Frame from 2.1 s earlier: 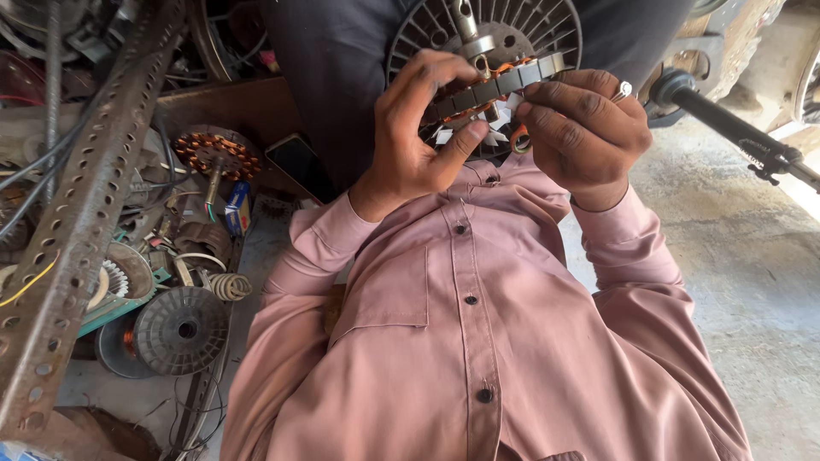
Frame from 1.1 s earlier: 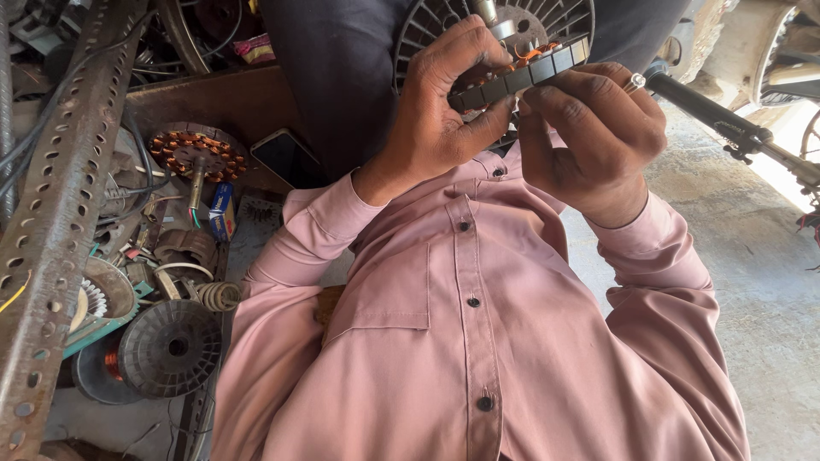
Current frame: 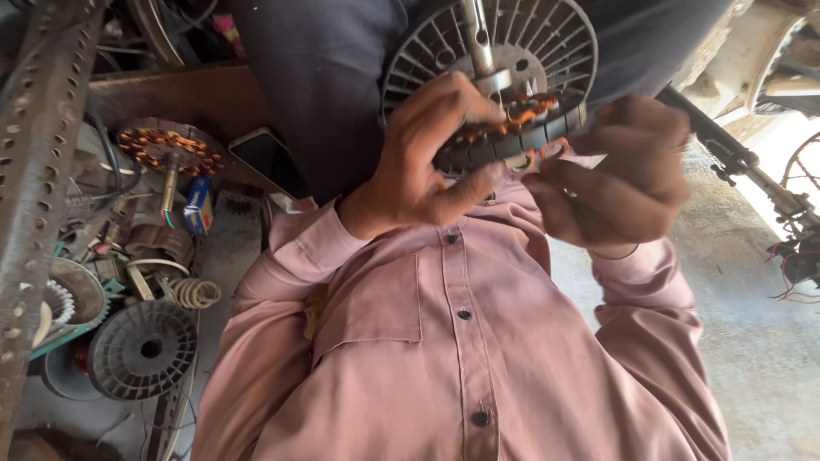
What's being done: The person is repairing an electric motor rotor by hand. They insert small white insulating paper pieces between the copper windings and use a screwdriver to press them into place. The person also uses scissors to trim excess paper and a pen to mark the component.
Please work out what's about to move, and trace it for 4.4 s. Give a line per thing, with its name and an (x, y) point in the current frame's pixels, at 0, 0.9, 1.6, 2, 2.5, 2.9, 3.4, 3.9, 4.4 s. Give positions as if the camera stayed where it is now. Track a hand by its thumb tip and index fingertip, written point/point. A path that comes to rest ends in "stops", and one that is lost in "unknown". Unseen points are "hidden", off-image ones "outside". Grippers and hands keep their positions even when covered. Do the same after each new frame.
copper-wound motor rotor with shaft: (510, 133) (504, 129) (520, 113) (533, 161) (587, 156) stops
small white insulating paper piece: hidden hidden hidden hidden hidden (489, 159) (512, 170) (537, 182) (558, 231)
left hand: (499, 172)/(493, 122) (504, 181)/(503, 148) (519, 169)/(507, 122) (460, 192)/(452, 172) (482, 203)/(479, 202) (489, 201)/(486, 194) (487, 195)/(487, 191) (536, 212)/(524, 192) (563, 249)/(552, 242)
right hand: (516, 170)/(540, 163) (532, 182)/(563, 176) (509, 166)/(534, 165) (582, 154)/(596, 153) (487, 175)/(496, 162) (489, 174)/(498, 160) (498, 167)/(502, 163) (536, 171)/(537, 166) (582, 215)/(569, 207)

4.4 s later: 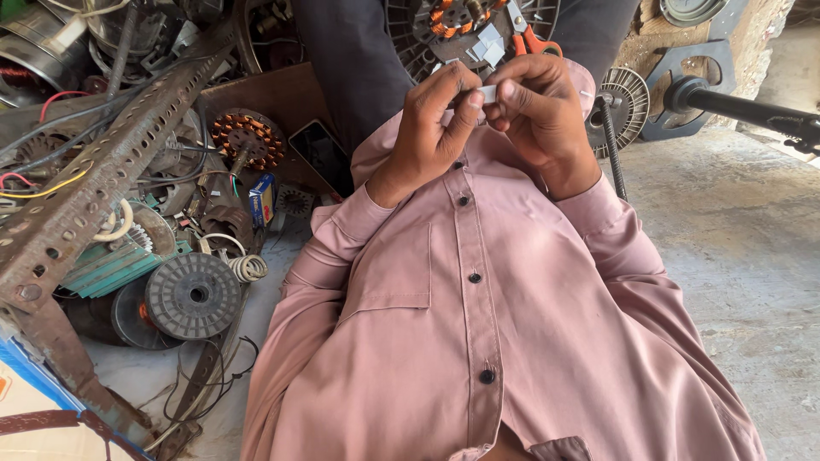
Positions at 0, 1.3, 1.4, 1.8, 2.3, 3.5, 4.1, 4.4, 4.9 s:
copper-wound motor rotor with shaft: (466, 12) (466, 12) (466, 12) (466, 12) (466, 12) (444, 22) (448, 21) (438, 15) (441, 12)
small white insulating paper piece: (486, 95) (502, 101) (495, 99) (494, 99) (504, 98) (479, 34) (453, 29) (438, 27) (436, 27)
left hand: (480, 92)/(475, 96) (481, 92)/(479, 93) (500, 96)/(484, 90) (492, 96)/(481, 93) (500, 97)/(496, 99) (450, 47)/(428, 6) (439, 47)/(432, 21) (438, 37)/(429, 23) (442, 33)/(431, 17)
right hand: (509, 86)/(499, 83) (498, 101)/(503, 91) (488, 103)/(494, 98) (497, 104)/(526, 79) (517, 106)/(513, 94) (477, 31)/(483, 30) (460, 26)/(452, 30) (449, 22)/(434, 18) (457, 22)/(435, 20)

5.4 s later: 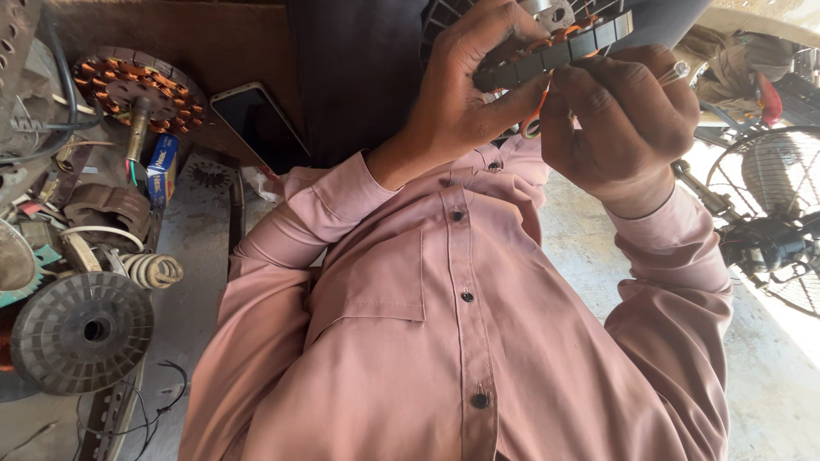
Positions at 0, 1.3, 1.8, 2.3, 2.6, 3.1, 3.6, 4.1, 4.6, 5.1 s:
copper-wound motor rotor with shaft: (553, 50) (545, 54) (542, 87) (543, 89) (546, 81) (570, 62) (621, 66) stops
small white insulating paper piece: hidden hidden hidden hidden hidden hidden hidden (546, 153) (575, 185) (589, 206)
left hand: (553, 79)/(543, 44) (540, 116)/(530, 63) (537, 140)/(538, 97) (535, 97)/(538, 99) (544, 108)/(539, 97) (556, 89)/(570, 41) unknown
right hand: (572, 81)/(564, 70) (565, 113)/(587, 95) (561, 141)/(594, 131) (572, 157)/(609, 150) (549, 156)/(589, 141) (572, 87)/(585, 80) (512, 117)/(525, 91) (546, 150)/(548, 148) (581, 178)/(568, 169) (596, 202)/(580, 193)

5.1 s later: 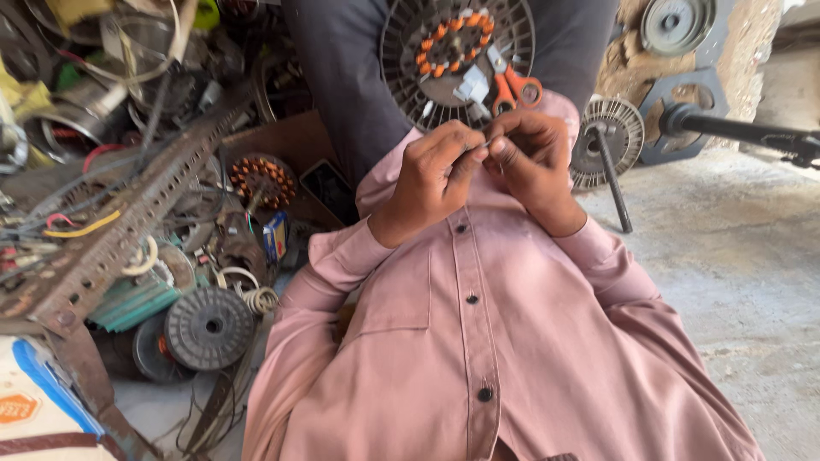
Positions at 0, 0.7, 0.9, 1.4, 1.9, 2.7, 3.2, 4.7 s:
copper-wound motor rotor with shaft: (454, 42) (454, 42) (454, 42) (454, 42) (454, 42) (446, 49) (457, 57) (461, 62)
small white insulating paper piece: (486, 145) (478, 123) (482, 144) (485, 142) (488, 143) (484, 78) (466, 65) hidden
left hand: (485, 146)/(479, 143) (474, 141)/(475, 136) (477, 152)/(477, 142) (481, 141)/(478, 142) (488, 145)/(484, 141) (449, 61)/(413, 16) (445, 68)/(442, 33) (455, 63)/(447, 38)
right hand: (494, 142)/(491, 142) (485, 145)/(482, 134) (487, 146)/(486, 116) (499, 148)/(495, 140) (495, 147)/(497, 142) (487, 76)/(493, 72) (473, 57)/(471, 59) (467, 61)/(453, 48)

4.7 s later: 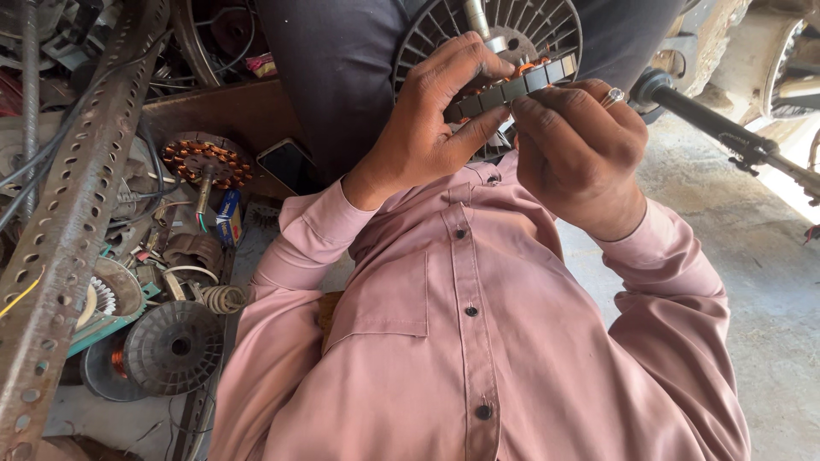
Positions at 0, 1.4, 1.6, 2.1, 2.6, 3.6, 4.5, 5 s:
copper-wound motor rotor with shaft: (510, 87) (493, 119) (497, 123) (493, 105) (508, 98) (607, 246) stops
small white insulating paper piece: hidden hidden hidden hidden hidden hidden (502, 143) (523, 180)
left hand: (513, 108)/(510, 74) (484, 136)/(483, 120) (484, 122)/(484, 120) (488, 133)/(491, 104) (469, 139)/(466, 79) (467, 202)/(463, 194) (496, 153)/(486, 144) (518, 190)/(518, 184)
right hand: (530, 112)/(520, 100) (519, 157)/(551, 151) (510, 150)/(549, 151) (503, 145)/(535, 145) (566, 124)/(569, 121) (481, 160)/(487, 154) (517, 128)/(514, 129) (538, 168)/(531, 166)

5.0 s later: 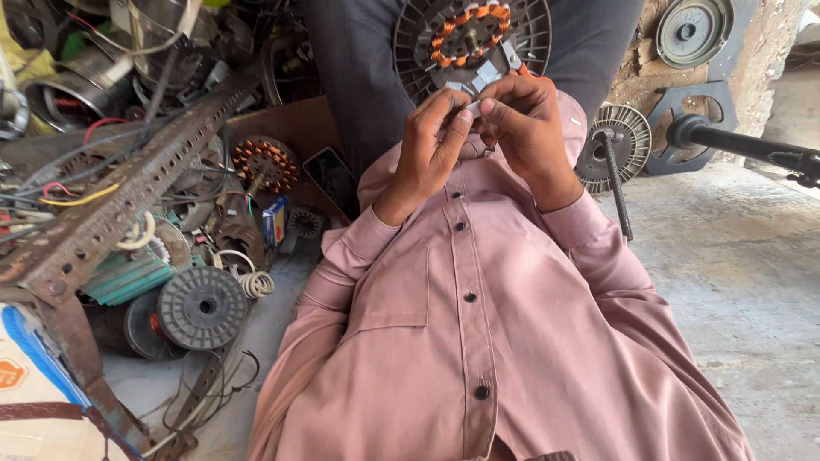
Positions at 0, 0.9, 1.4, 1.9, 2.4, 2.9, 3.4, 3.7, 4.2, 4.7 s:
small white insulating paper piece: (474, 109) (482, 120) (487, 128) (489, 134) (491, 136) (497, 129) (490, 127) (486, 129) (483, 133) (486, 136)
left hand: (465, 108)/(468, 108) (479, 121)/(474, 118) (486, 127)/(484, 128) (489, 133)/(485, 130) (494, 139)/(487, 132) (485, 128)/(484, 127) (486, 129)/(485, 124) (482, 130)/(483, 124) (474, 125)/(473, 131) (481, 129)/(479, 131)
right hand: (489, 103)/(484, 104) (487, 124)/(488, 119) (502, 126)/(497, 123) (499, 135)/(499, 130) (498, 131)/(501, 128) (491, 133)/(500, 123) (492, 125)/(507, 109) (489, 122)/(503, 109) (493, 136)/(491, 124) (496, 136)/(495, 127)

